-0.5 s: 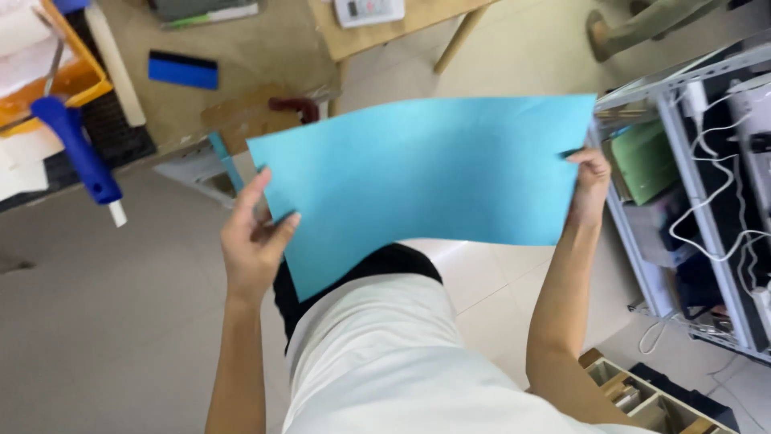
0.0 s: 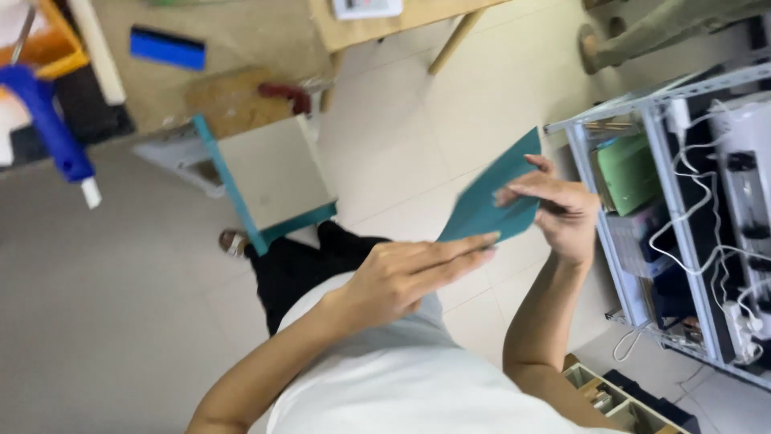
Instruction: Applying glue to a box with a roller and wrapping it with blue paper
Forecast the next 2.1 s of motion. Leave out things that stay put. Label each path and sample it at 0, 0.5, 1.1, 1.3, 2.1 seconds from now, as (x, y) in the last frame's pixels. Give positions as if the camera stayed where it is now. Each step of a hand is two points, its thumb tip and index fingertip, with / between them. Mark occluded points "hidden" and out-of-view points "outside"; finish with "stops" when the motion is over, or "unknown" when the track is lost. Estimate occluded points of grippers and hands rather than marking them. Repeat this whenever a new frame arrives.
blue paper sheet: (494, 203) (351, 184) (284, 176) (258, 178) (251, 184)
left hand: (455, 275)/(492, 257) (306, 251)/(301, 239) (285, 251)/(276, 239) (263, 249)/(254, 237) (243, 247)/(238, 243)
right hand: (519, 222)/(511, 190) (373, 107)/(372, 99) (279, 113)/(276, 107) (240, 119)/(239, 112) (203, 133)/(205, 133)

